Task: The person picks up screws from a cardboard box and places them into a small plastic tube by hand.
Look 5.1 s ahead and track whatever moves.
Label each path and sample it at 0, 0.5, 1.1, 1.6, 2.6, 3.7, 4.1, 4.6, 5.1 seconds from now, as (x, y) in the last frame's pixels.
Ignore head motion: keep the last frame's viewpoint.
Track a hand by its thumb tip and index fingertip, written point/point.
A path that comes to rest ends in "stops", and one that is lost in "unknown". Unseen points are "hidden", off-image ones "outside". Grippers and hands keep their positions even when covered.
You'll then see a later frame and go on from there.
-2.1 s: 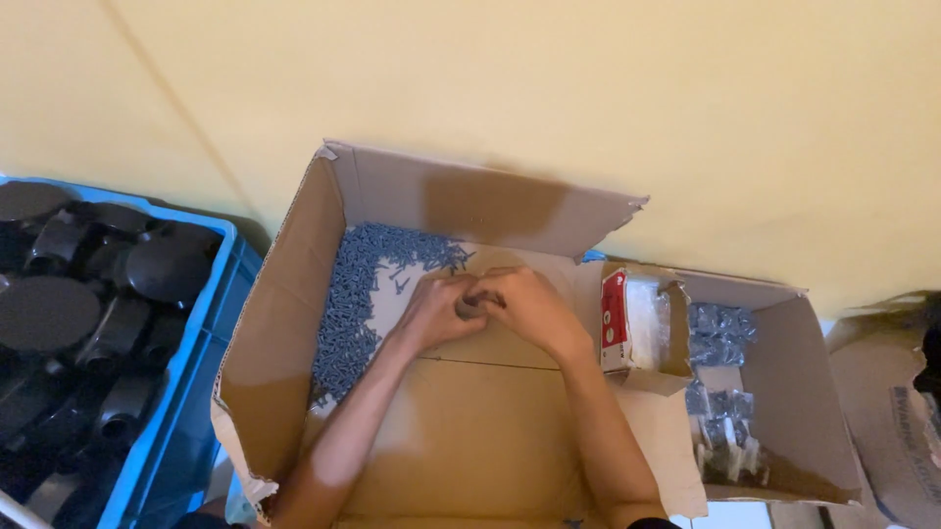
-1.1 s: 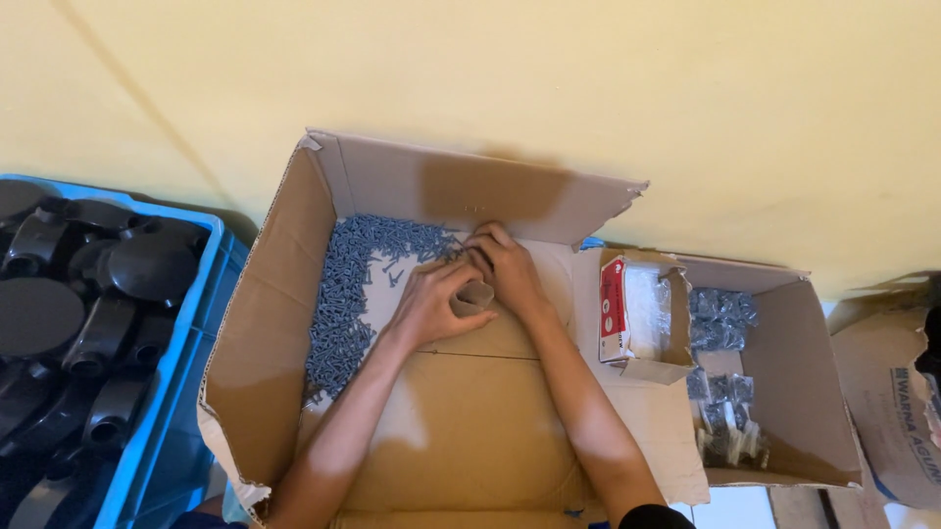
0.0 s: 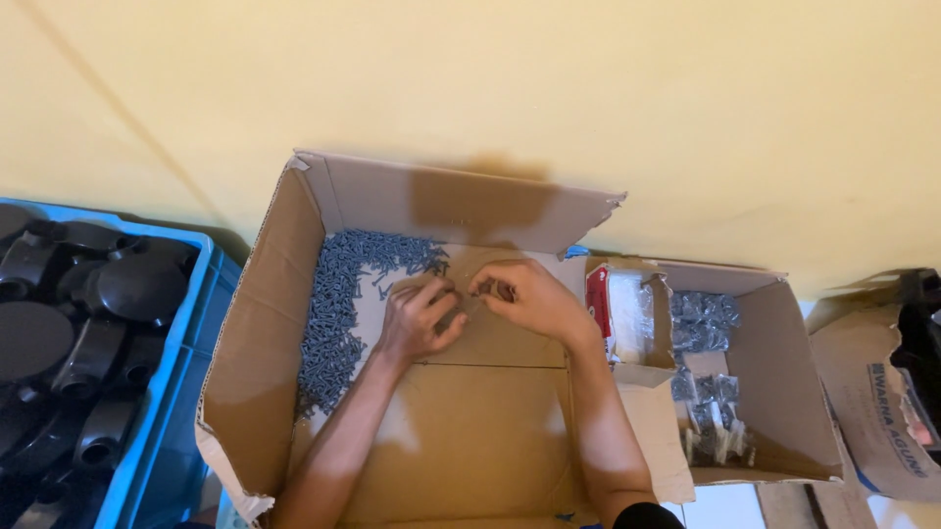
right hand: (484, 299)/(473, 289) (477, 297)/(468, 289) (479, 296)/(471, 295) (480, 303)/(466, 293) (451, 275)/(444, 264) (481, 296)/(471, 290) (711, 414)/(757, 389) (457, 265)/(446, 250) (447, 273)/(441, 264)

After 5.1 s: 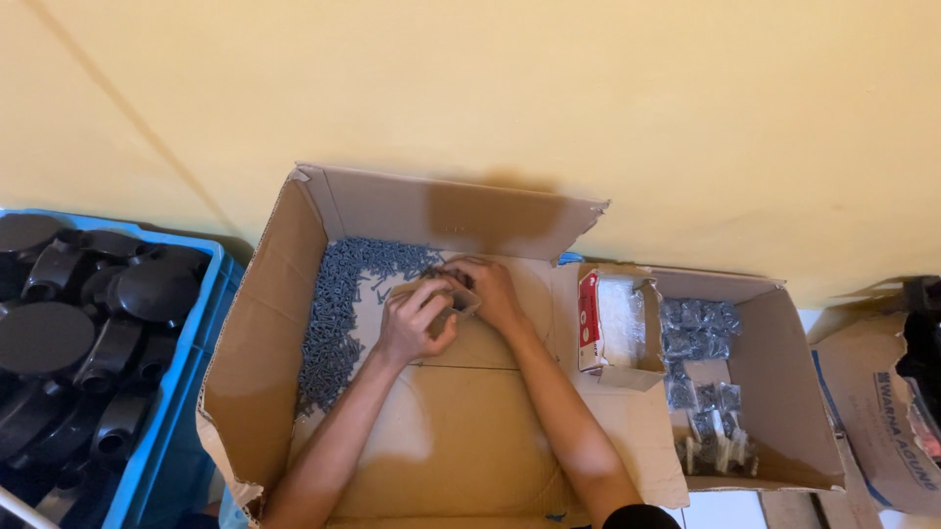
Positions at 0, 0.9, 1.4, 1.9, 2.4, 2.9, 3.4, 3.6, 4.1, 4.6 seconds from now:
right hand: (440, 279)/(435, 271) (462, 267)/(461, 263) (474, 288)/(467, 275) (463, 308)/(461, 295) (454, 268)/(442, 255) (461, 288)/(446, 270) (458, 262)/(450, 252) (446, 272)/(443, 257) (442, 270)/(438, 262) (452, 267)/(450, 259)

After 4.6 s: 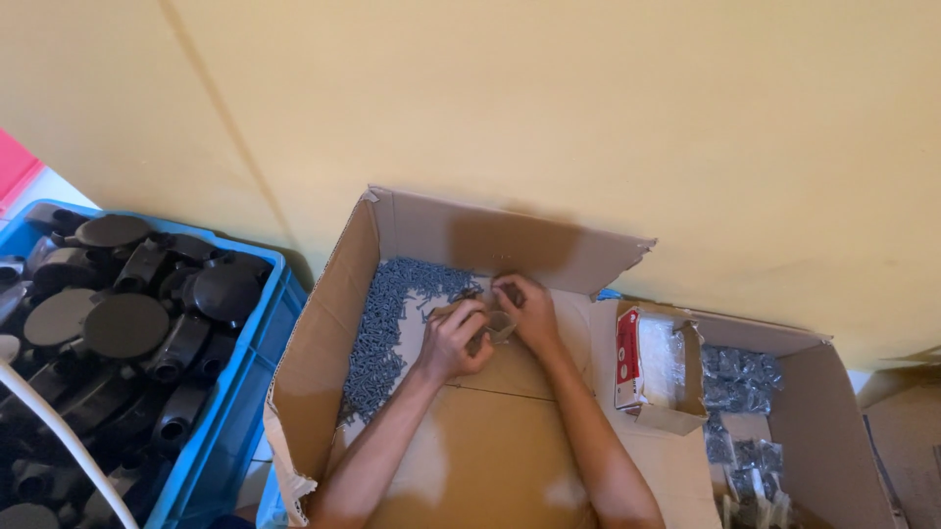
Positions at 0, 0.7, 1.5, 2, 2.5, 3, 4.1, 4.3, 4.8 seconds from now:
right hand: (496, 291)/(494, 283) (492, 320)/(496, 318) (503, 293)/(504, 303) (501, 288)/(508, 304) (493, 298)/(488, 293) (489, 303)/(485, 294) (516, 317)/(518, 307) (511, 327)/(515, 318) (504, 332)/(510, 325)

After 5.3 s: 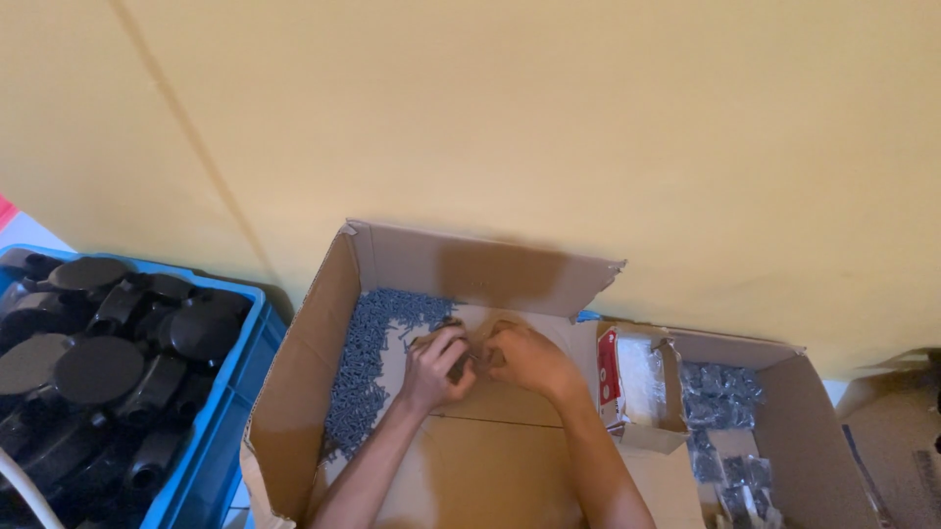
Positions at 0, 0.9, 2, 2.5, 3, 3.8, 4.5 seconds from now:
right hand: (487, 371)/(487, 361) (478, 330)/(466, 324) (487, 330)/(487, 317) (487, 349)/(485, 345) (483, 350)/(477, 346) (469, 316)/(462, 311) (492, 350)/(493, 341)

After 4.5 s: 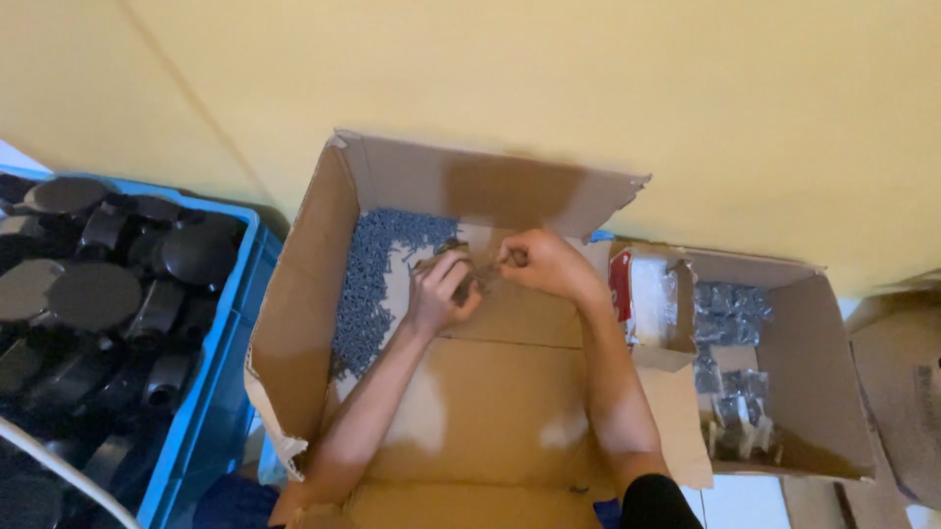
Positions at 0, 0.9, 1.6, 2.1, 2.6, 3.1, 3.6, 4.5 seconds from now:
small clear plastic bag: (481, 282) (483, 285) (479, 295) (493, 324) (499, 315) (498, 310) (499, 308) (501, 302)
left hand: (475, 281)/(472, 276) (477, 287)/(474, 279) (484, 299)/(480, 281) (479, 334)/(492, 304) (484, 328)/(494, 294) (486, 325)/(490, 280) (480, 319)/(488, 273) (481, 312)/(487, 276)
right hand: (502, 274)/(503, 264) (496, 293)/(495, 283) (492, 299)/(490, 286) (496, 326)/(493, 306) (495, 329)/(514, 283) (493, 322)/(512, 284) (490, 329)/(514, 277) (493, 322)/(517, 276)

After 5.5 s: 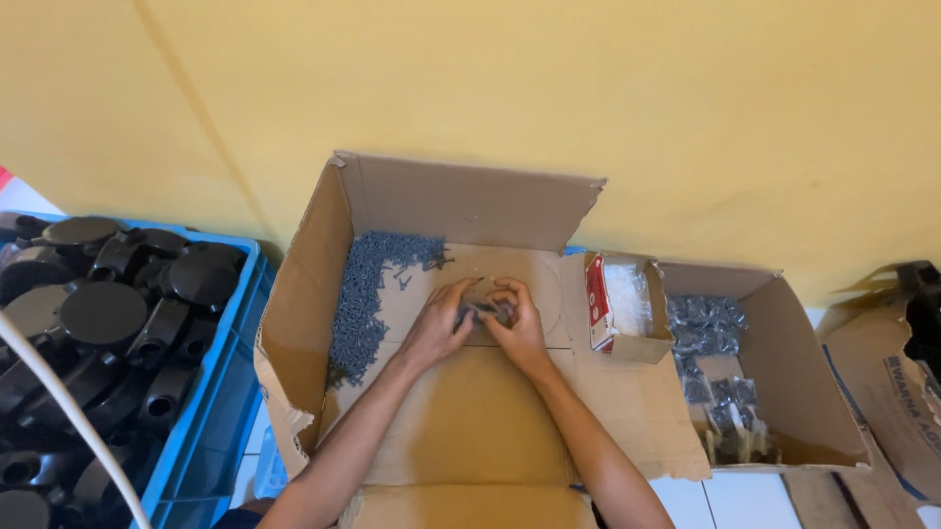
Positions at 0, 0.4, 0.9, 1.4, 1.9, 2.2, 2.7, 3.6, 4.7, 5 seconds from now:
small clear plastic bag: (487, 307) (489, 311) (487, 313) (487, 313) (489, 313) (486, 312) (481, 317) (469, 318) (478, 347) (484, 345)
left hand: (470, 311)/(477, 278) (472, 316)/(481, 278) (475, 320)/(478, 275) (474, 320)/(482, 279) (475, 323)/(487, 301) (479, 320)/(483, 309) (480, 321)/(476, 314) (480, 334)/(474, 295) (490, 359)/(513, 323) (492, 361)/(512, 328)
right hand: (480, 316)/(495, 279) (480, 310)/(498, 282) (485, 313)/(499, 286) (488, 318)/(503, 287) (469, 260)/(466, 250) (455, 266)/(451, 253) (456, 264)/(452, 253) (476, 333)/(466, 305) (475, 361)/(473, 361) (461, 363)/(471, 359)

